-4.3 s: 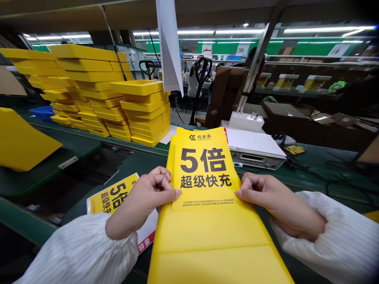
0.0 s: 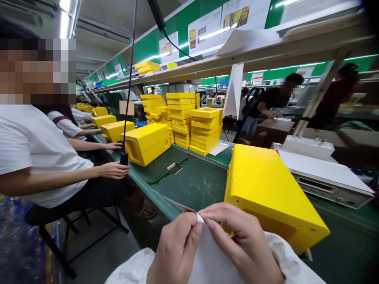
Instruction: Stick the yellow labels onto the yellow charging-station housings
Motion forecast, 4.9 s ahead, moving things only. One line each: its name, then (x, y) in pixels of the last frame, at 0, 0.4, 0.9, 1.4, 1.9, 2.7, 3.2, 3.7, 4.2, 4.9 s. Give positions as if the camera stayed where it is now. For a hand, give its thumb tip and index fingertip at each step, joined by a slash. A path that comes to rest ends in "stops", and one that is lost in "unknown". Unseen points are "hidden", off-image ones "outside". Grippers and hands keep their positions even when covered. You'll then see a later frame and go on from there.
yellow printed label: (209, 143) (222, 124) (251, 128) (291, 120) (298, 132) (318, 152) (313, 152) stops
white backing sheet with red stripe: (207, 252) (177, 207) (245, 167) stops
left hand: (199, 224)/(203, 237) (163, 189)/(162, 194) (207, 145)/(222, 156) (261, 140)/(249, 130) (274, 148)/(262, 154) (279, 173)/(265, 175) stops
right hand: (209, 222)/(201, 223) (254, 93)/(251, 96) (299, 156)/(283, 149) (312, 141)/(316, 144) (318, 160)/(324, 170) (331, 186)/(349, 195) (330, 184)/(349, 197) (328, 185)/(348, 196) (329, 185)/(348, 196) (329, 182)/(347, 196)

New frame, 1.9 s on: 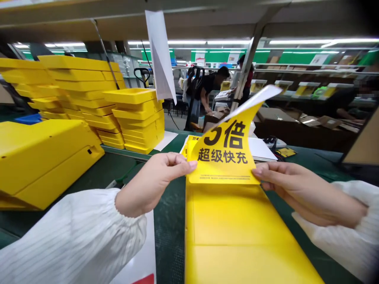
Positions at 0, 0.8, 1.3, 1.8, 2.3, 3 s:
yellow printed label: (225, 146) (254, 172) (249, 174) stops
left hand: (201, 164)/(187, 174) (214, 190)/(198, 198) stops
right hand: (252, 169)/(257, 177) (265, 198)/(278, 201) (264, 195)/(278, 202) (262, 197)/(278, 202) (263, 197)/(277, 202) (263, 194)/(277, 201)

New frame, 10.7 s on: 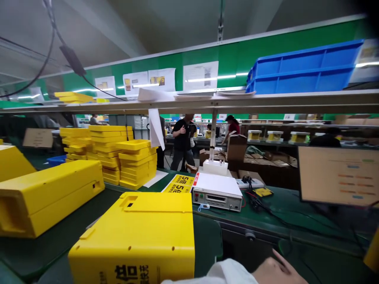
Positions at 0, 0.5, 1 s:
left hand: outside (276, 274)/(285, 278) (128, 247)/(137, 223)

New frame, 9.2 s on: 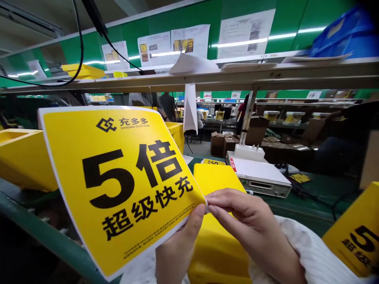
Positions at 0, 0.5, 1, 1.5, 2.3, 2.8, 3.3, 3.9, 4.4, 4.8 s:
yellow printed label: (127, 181) (140, 174) (272, 189) (240, 156) (228, 167) (225, 187) stops
white backing sheet with red stripe and yellow label: (133, 185) (143, 179) (151, 224) (177, 216) stops
left hand: (197, 207)/(192, 200) (187, 206)/(177, 187) (136, 219)/(129, 209) (220, 163)/(215, 162) (206, 177)/(198, 179) (210, 192)/(201, 196) (210, 200)/(200, 204) stops
right hand: (211, 207)/(202, 206) (213, 196)/(211, 201) (306, 163)/(307, 165) (233, 185)/(225, 182) (249, 181)/(252, 181) (246, 196)/(255, 203) (248, 205)/(261, 214) stops

